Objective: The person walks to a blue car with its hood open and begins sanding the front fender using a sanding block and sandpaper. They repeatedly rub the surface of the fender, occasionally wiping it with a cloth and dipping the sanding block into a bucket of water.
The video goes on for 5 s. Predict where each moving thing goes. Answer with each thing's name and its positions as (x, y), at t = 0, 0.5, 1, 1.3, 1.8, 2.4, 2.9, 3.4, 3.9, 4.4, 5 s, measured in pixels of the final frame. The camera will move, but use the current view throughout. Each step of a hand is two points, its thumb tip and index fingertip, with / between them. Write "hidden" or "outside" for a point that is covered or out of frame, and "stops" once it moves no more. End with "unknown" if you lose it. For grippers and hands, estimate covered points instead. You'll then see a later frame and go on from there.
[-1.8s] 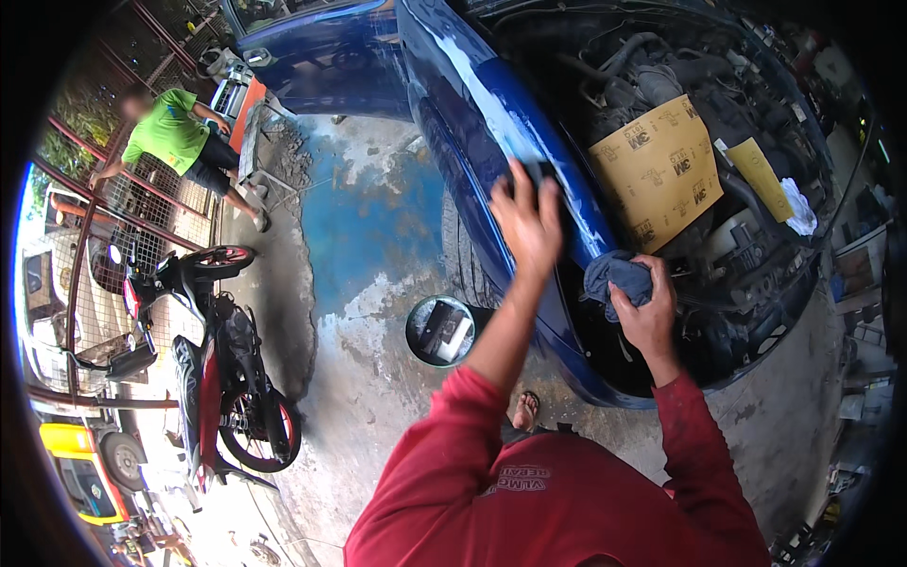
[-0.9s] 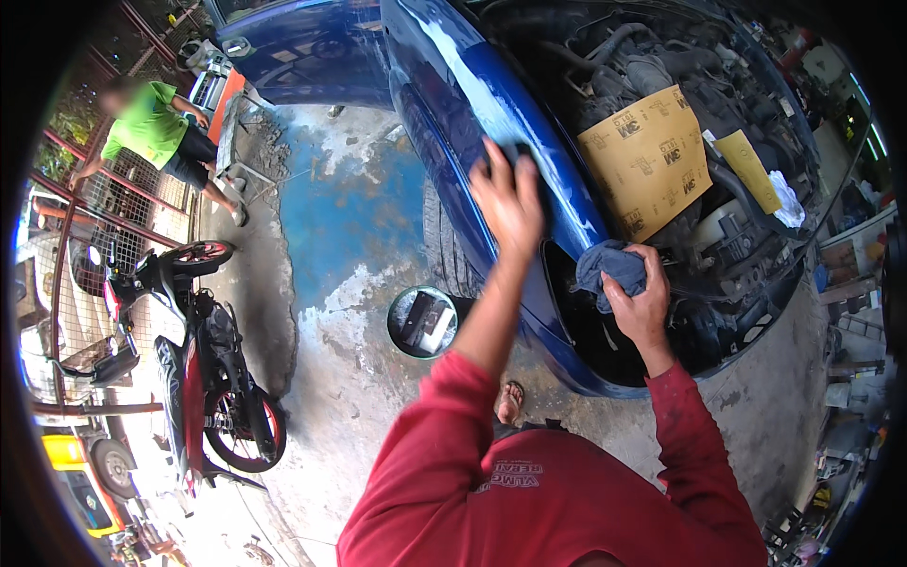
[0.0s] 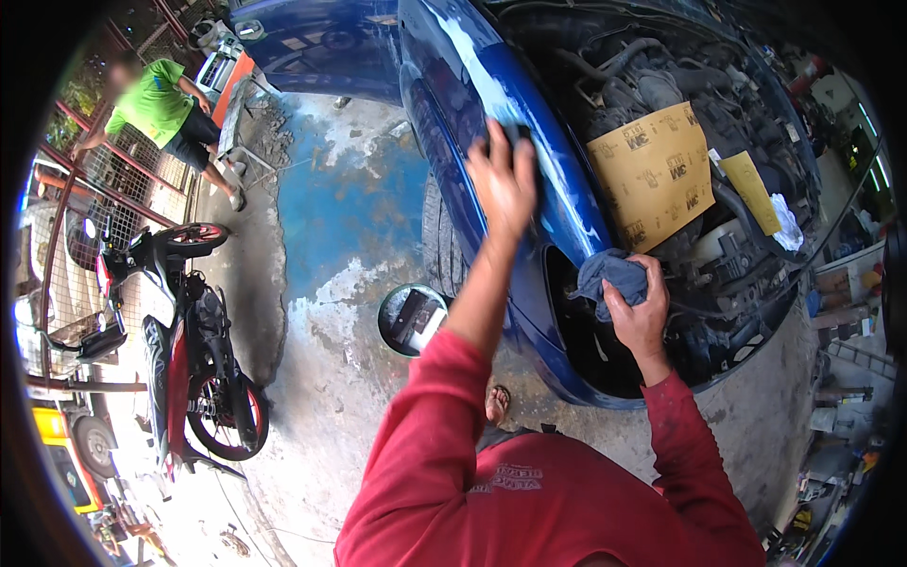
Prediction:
black sanding block wrapped in sandpaper: (512, 147) (498, 183) (485, 170) (481, 165) (465, 121) (441, 81) (438, 63) (441, 68) (439, 60) (491, 149) (459, 125)
blue-grey cloth: (609, 279) (615, 211) (513, 104) (501, 83) (484, 58) (481, 47) stops
left hand: (534, 152)/(498, 122) (516, 182)/(472, 168) (504, 170)/(468, 164) (487, 151)/(458, 152) (469, 102)/(444, 107) (442, 60)/(424, 70) (439, 47)/(420, 52) (443, 53)/(424, 55) (442, 45)/(419, 47) (498, 125)/(458, 100) (464, 108)/(436, 105)
right hand: (609, 284)/(630, 260) (600, 211)/(619, 184) (520, 110)/(517, 85) (504, 91)/(503, 68) (490, 60)/(491, 40) (488, 52)/(488, 33) stops

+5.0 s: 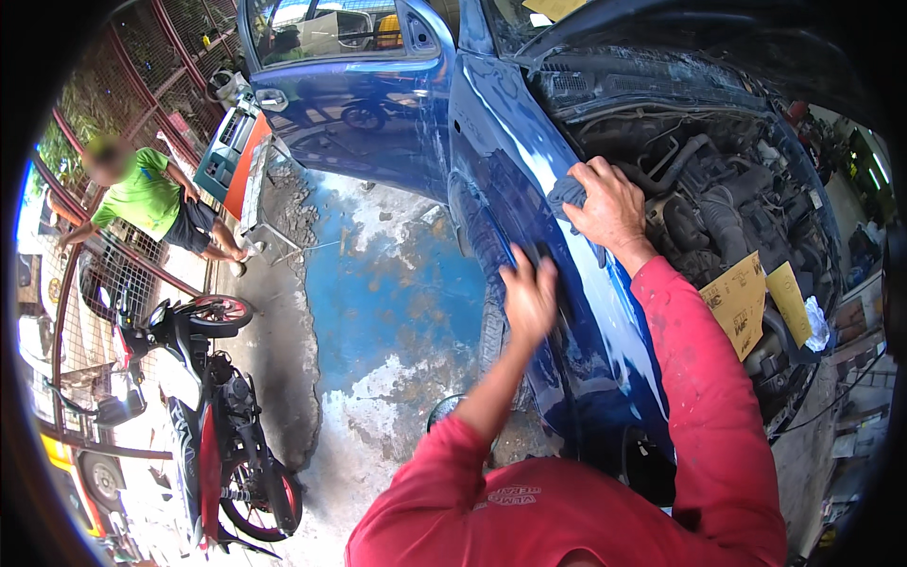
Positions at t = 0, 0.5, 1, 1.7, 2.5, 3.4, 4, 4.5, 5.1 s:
black sanding block wrapped in sandpaper: (536, 275) (537, 284) (538, 284) (507, 229) (574, 366) (585, 380) (585, 410) (586, 383) (606, 385)
blue-grey cloth: (565, 197) (566, 196) (565, 199) (566, 193) (609, 281) (609, 275) (600, 278) (603, 272) (604, 263)
left hand: (544, 259)/(508, 244) (540, 262)/(506, 250) (543, 269)/(505, 253) (502, 195)/(493, 208) (586, 375)/(547, 344) (602, 392)/(558, 376) (595, 397)/(554, 379) (603, 372)/(560, 343) (615, 375)/(577, 336)
right hand: (572, 202)/(576, 177) (568, 201)/(573, 175) (567, 208)/(573, 181) (567, 205)/(573, 178) (615, 280)/(614, 256) (611, 272)/(607, 249) (601, 287)/(607, 260) (606, 273)/(612, 253) (605, 266)/(614, 240)

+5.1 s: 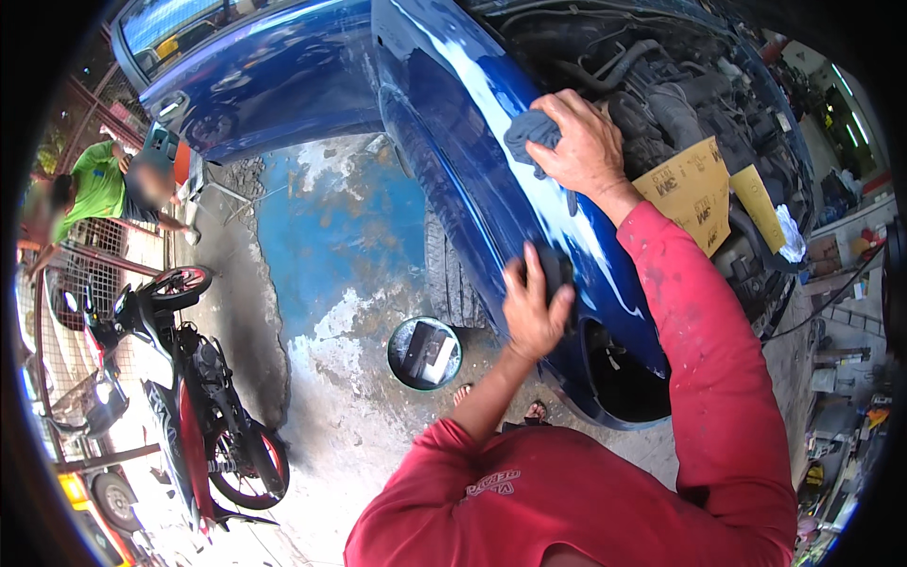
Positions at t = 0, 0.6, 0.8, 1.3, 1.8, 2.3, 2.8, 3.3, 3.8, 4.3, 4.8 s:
black sanding block wrapped in sandpaper: (551, 275) (514, 221) (510, 209) (587, 295) (558, 370) (522, 335) (509, 304) (460, 203) (424, 164) (419, 167) (426, 187)
blue-grey cloth: (530, 136) (531, 126) (561, 169) (560, 181) (548, 169) (548, 168) (503, 91) (516, 92) (527, 86) (532, 84) (535, 84)
left hand: (561, 263)/(511, 222) (535, 224)/(485, 196) (548, 221)/(496, 200) (598, 294)/(550, 262) (571, 353)/(533, 335) (529, 324)/(495, 312) (523, 298)/(487, 278) (477, 210)/(443, 189) (442, 170)/(412, 160) (427, 164)/(407, 161) (432, 188)/(414, 184)
right hand: (532, 140)/(537, 111) (531, 130)/(544, 102) (555, 172)/(567, 138) (556, 162)/(571, 132) (551, 157)/(564, 129) (544, 184)/(545, 130) (510, 94)/(504, 67) (522, 95)/(514, 70) (528, 88)/(524, 65) (533, 86)/(529, 62) (537, 85)/(532, 62)

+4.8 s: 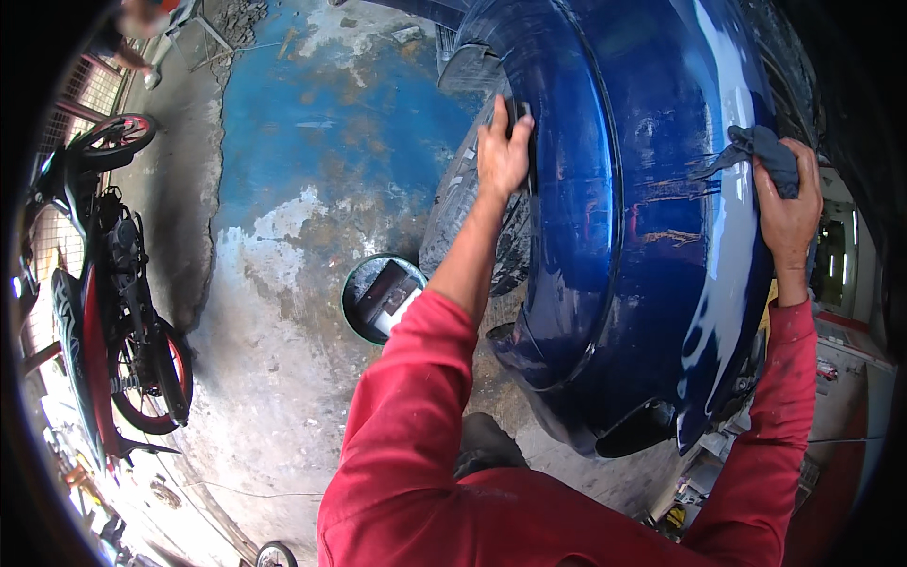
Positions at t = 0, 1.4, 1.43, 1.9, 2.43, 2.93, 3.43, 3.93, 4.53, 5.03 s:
black sanding block wrapped in sandpaper: (516, 128) (553, 54) (534, 19) (565, 49) (533, 46) (506, 63) (512, 95) (555, 198) (657, 308) (548, 170)
blue-grey cloth: (764, 155) (725, 13) (725, 14) (729, 14) (739, 28) (752, 39) (735, 22) outside (762, 144) (780, 147)
left hand: (530, 137)/(495, 113) (560, 64)/(533, 24) (549, 43)/(520, 10) (575, 83)/(567, 37) (547, 73)/(523, 34) (523, 76)/(494, 51) (521, 101)/(496, 87) (570, 232)/(548, 164) (672, 296)/(643, 220) (546, 127)/(551, 128)
right hand: (765, 158)/(780, 138) (726, 30)/(739, 14) (726, 31)/(739, 15) (730, 29)/(744, 16) (741, 38)/(753, 22) (749, 46)/(762, 31) (735, 34)/(750, 21) (711, 9)/outside (726, 143)/(753, 120) (734, 128)/(765, 115)

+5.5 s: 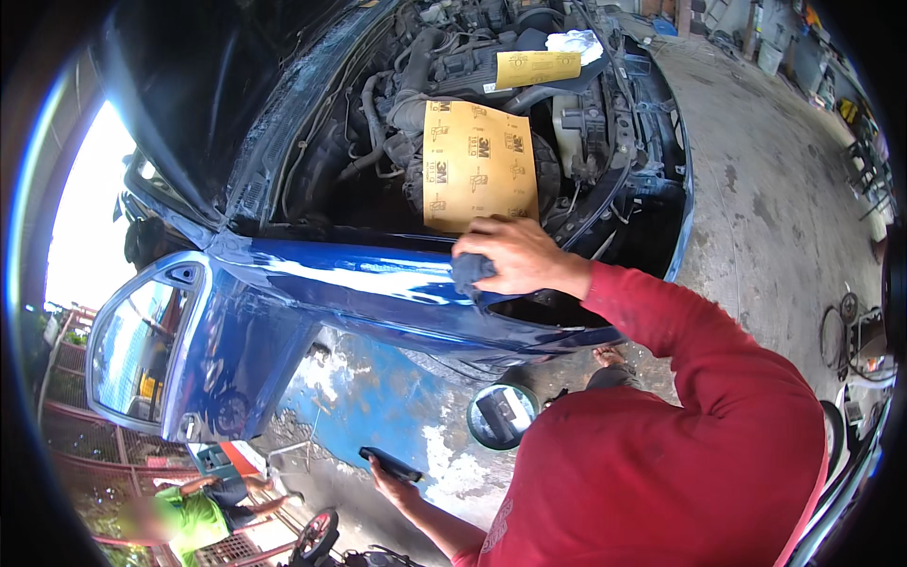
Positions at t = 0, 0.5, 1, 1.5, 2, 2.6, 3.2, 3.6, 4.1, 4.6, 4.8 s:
black sanding block wrapped in sandpaper: (391, 464) (491, 261) (545, 225) (525, 232) (533, 232) (531, 227) (545, 242) stops
blue-grey cloth: (472, 272) (585, 198) (604, 190) (604, 181) (586, 260) stops
large yellow-backed 3M sandpaper sheet: (479, 166) (479, 166) (479, 166) (479, 166) (466, 176) (470, 136) (470, 55) (410, 315) (414, 448) (420, 460) (385, 419)
left hand: (371, 458)/(379, 452) (519, 270)/(462, 231) (568, 222)/(524, 194) (552, 222)/(504, 217) (565, 225)/(519, 204) (588, 215)/(535, 194) (507, 197)/(413, 185) (399, 382)/(392, 366) (380, 485)/(378, 472) (372, 515)/(369, 488) (359, 536)/(361, 481)
right hand: (479, 283)/(464, 257) (560, 251)/(545, 198) (582, 259)/(555, 184) (586, 236)/(547, 182) (511, 164)/(527, 142) (512, 96)/(517, 99) (543, 4)/(544, 0) (432, 197)/(423, 178) (439, 431)/(428, 424) (441, 430)/(429, 431) (435, 410)/(419, 405)

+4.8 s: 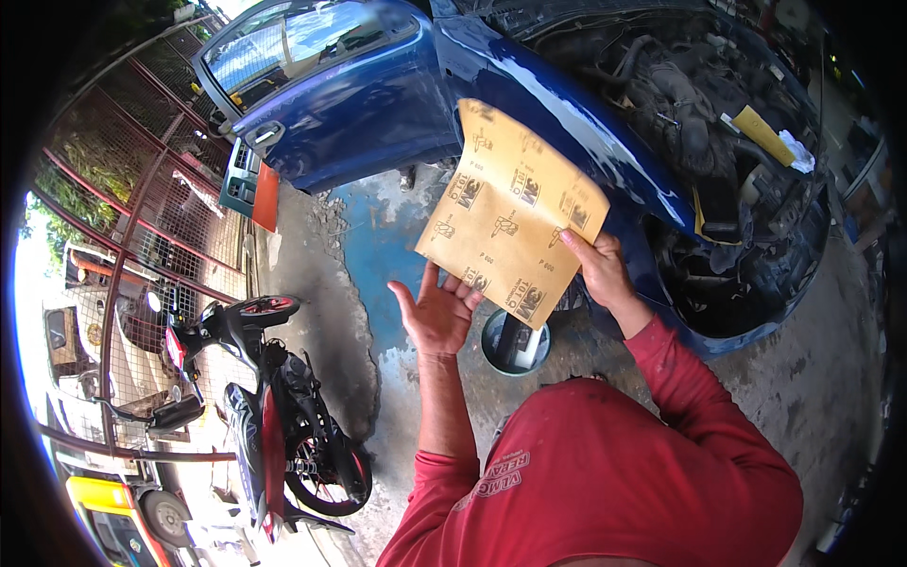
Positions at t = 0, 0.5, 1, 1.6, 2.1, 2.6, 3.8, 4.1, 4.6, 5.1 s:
large yellow-backed 3M sandpaper sheet: (513, 213) (513, 302) (551, 295) (554, 307) (562, 310) (555, 317) (533, 300) (534, 304) (533, 306) (528, 319)
left hand: (385, 281)/(444, 238) (487, 284)/(477, 269) (506, 276)/(508, 275) (505, 284)/(506, 286) (517, 320)/(514, 319) (512, 328)/(510, 330) (490, 309)/(488, 309) (490, 304)/(488, 304) (486, 305)/(483, 306) (488, 318)/(485, 317)
right hand: (564, 237)/(552, 225) (579, 368)/(561, 270) (556, 289)/(550, 266) (556, 298)/(551, 274) (566, 295)/(562, 283) (553, 305)/(549, 294) (569, 309)/(565, 309) (578, 291)/(575, 297) (568, 273)/(579, 281) (573, 259)/(570, 266)

